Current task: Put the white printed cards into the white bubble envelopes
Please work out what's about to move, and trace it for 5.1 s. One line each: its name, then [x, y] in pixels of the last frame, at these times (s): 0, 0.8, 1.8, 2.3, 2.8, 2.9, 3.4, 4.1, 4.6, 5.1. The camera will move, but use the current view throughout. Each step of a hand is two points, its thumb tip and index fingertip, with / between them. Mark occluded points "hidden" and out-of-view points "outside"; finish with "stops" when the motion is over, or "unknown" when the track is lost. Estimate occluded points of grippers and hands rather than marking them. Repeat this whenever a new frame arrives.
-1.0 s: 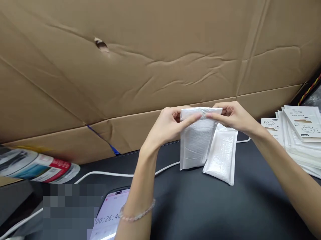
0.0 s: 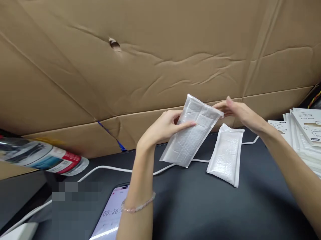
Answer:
narrow white bubble envelope: [191, 131] [191, 145] [192, 148] [192, 148] [192, 148] [192, 148] [192, 148] [192, 148] [192, 148] [194, 143]
wide white bubble envelope: [227, 155] [226, 160] [224, 117] [215, 123] [217, 121] [218, 120] [208, 118] [203, 130] [219, 151] [231, 161]
white printed Hello Kitty card: hidden hidden hidden hidden hidden hidden [247, 100] [228, 119] [218, 139] [225, 158]
left hand: [198, 125]/[193, 124] [204, 139]/[210, 133] [210, 135]/[209, 132] [205, 127]/[201, 126] [207, 127]/[200, 126] [206, 127]/[197, 128] [194, 126]/[183, 129] [202, 126]/[204, 125] [220, 146]/[217, 142] [202, 152]/[204, 134]
right hand: [222, 101]/[213, 114] [233, 130]/[232, 132] [243, 105]/[242, 106] [232, 122]/[232, 122] [230, 120]/[226, 117] [233, 119]/[229, 115] [253, 95]/[251, 97] [238, 97]/[235, 102] [224, 117]/[228, 123] [212, 133]/[211, 136]

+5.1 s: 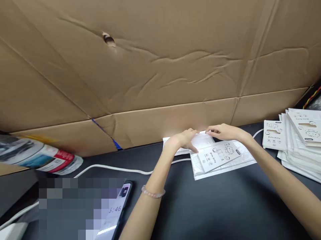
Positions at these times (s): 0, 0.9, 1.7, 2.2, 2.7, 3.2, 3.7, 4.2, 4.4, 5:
narrow white bubble envelope: [191, 143] [192, 130] [194, 117] [182, 116] [193, 136] [192, 145] stops
wide white bubble envelope: [225, 160] [225, 160] [225, 160] [225, 160] [225, 160] [225, 160] [225, 160] [225, 160] [228, 159] [220, 155]
white printed Hello Kitty card: [219, 155] [219, 155] [219, 155] [219, 155] [219, 155] [219, 155] [227, 156] [193, 139] [189, 139] [189, 139]
white printed Hello Kitty card: hidden hidden hidden [223, 101] [224, 109] [218, 125] [230, 113] [235, 107] [234, 108] [242, 97]
left hand: [199, 151]/[201, 134] [190, 143]/[194, 124] [192, 126]/[208, 100] [179, 128]/[185, 105] [193, 148]/[190, 131] [192, 140]/[187, 135] [225, 171]/[225, 149] [210, 139]/[206, 134] [242, 160]/[233, 142] [232, 140]/[227, 134]
right hand: [209, 133]/[208, 135] [214, 129]/[207, 129] [210, 122]/[209, 120] [238, 93]/[234, 98] [238, 96]/[233, 92] [226, 112]/[224, 110] [241, 101]/[238, 97] [251, 94]/[246, 90] [249, 94]/[244, 90] [264, 80]/[258, 77]

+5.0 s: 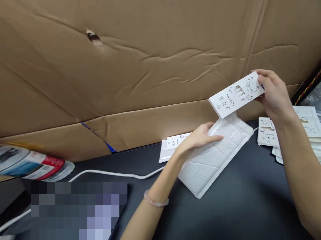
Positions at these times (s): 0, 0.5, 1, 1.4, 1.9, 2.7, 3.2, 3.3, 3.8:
narrow white bubble envelope: [173, 151] [173, 151] [173, 151] [173, 151] [173, 151] [173, 151] [173, 151] [173, 151] [186, 150]
wide white bubble envelope: [215, 155] [204, 162] [215, 171] [203, 171] [196, 141] [207, 157] [224, 163] stops
white printed Hello Kitty card: [178, 141] [178, 141] [178, 141] [178, 141] [178, 141] [178, 141] [189, 143] [190, 143] [209, 121]
white printed Hello Kitty card: [236, 95] [241, 92] [235, 104] [231, 113] hidden hidden hidden hidden hidden
left hand: [227, 139]/[222, 133] [216, 132]/[216, 132] [215, 118]/[216, 130] [214, 116]/[214, 131] [189, 98]/[199, 106] [205, 116]/[203, 111] [191, 152]/[189, 139] [193, 152]/[191, 137] [205, 144]/[201, 130]
right hand: [257, 78]/[251, 74] [264, 67]/[260, 68] [242, 81]/[242, 84] [231, 90]/[236, 91] [205, 117]/[201, 102] [211, 124]/[210, 123] [220, 126]/[223, 127] [212, 127]/[215, 129] [217, 110]/[218, 112]

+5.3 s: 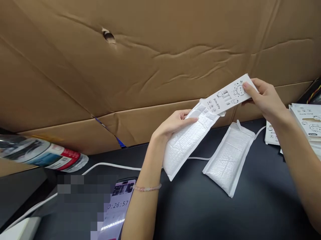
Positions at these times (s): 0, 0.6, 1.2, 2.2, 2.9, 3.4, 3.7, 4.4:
narrow white bubble envelope: [191, 137] [206, 156] [184, 154] [189, 131] [204, 131] [178, 127] [164, 131] [189, 154]
wide white bubble envelope: [230, 158] [230, 158] [230, 158] [230, 158] [230, 158] [230, 158] [229, 159] [232, 140]
white printed Hello Kitty card: [229, 95] [233, 102] [216, 117] [202, 104] hidden hidden hidden hidden
left hand: [202, 120]/[203, 118] [208, 110]/[202, 125] [210, 115]/[201, 130] unknown
right hand: [243, 83]/[238, 87] [243, 86]/[234, 88] [223, 102]/[217, 100] [213, 106]/[217, 105] [214, 113]/[208, 112] [230, 120]/[232, 120] [237, 129]/[237, 128] [233, 102]/[235, 102]

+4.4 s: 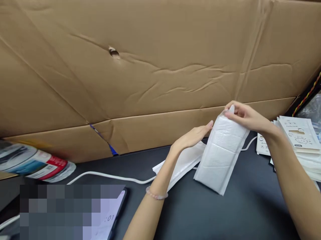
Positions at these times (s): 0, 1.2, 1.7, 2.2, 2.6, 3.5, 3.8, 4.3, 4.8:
narrow white bubble envelope: [182, 163] [182, 163] [182, 163] [182, 163] [182, 163] [184, 157] [190, 149] [196, 147] [188, 148]
wide white bubble envelope: [221, 152] [204, 130] [203, 127] [188, 131] [210, 159] [229, 184] stops
white printed Hello Kitty card: hidden hidden hidden [236, 104] [226, 120] [229, 175] stops
left hand: [215, 130]/[217, 136] [194, 135]/[191, 135] [193, 130]/[188, 132] [180, 136]/[179, 135] [207, 155]/[200, 152] [198, 163]/[197, 141] [201, 156]/[200, 137] [203, 154]/[209, 131] [200, 154]/[201, 126]
right hand: [224, 115]/[227, 115] [227, 130]/[220, 132] [221, 126]/[212, 122] [251, 93]/[248, 99] [239, 104]/[233, 102] [205, 145]/[205, 147] [208, 137]/[212, 140] [210, 139]/[215, 141] [205, 142]/[206, 142]

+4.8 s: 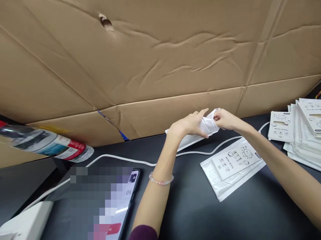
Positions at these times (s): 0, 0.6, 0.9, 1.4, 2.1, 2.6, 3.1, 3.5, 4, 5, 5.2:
narrow white bubble envelope: [196, 132] [205, 109] [197, 102] [174, 94] [201, 134] stops
wide white bubble envelope: [233, 169] [233, 169] [233, 169] [233, 169] [233, 169] [233, 169] [235, 165] [223, 155] [211, 146] [214, 132] [214, 134]
white printed Hello Kitty card: hidden hidden hidden [236, 81] [243, 96] [249, 91] [249, 93] [252, 92] [247, 91] hidden hidden
white printed Hello Kitty card: [236, 159] [236, 159] [236, 159] [236, 159] [236, 159] [238, 143] [198, 132] stops
left hand: [207, 138]/[208, 110] [183, 111]/[178, 114] [173, 93]/[173, 94] [147, 92]/[144, 95] [200, 126]/[193, 123] [231, 156]/[233, 133] [256, 152]/[243, 132] [246, 141]/[233, 116] [233, 125]/[230, 112] [209, 107]/[211, 102] [209, 108]/[211, 104]
right hand: [212, 126]/[214, 127] [229, 110]/[230, 109] [222, 110]/[225, 110] [258, 74]/[255, 80] [261, 76]/[253, 75] [271, 71]/[263, 68] [271, 72]/[262, 69] [274, 63]/[266, 63] [266, 62]/[258, 63] [217, 104]/[213, 102] [217, 105]/[213, 107]

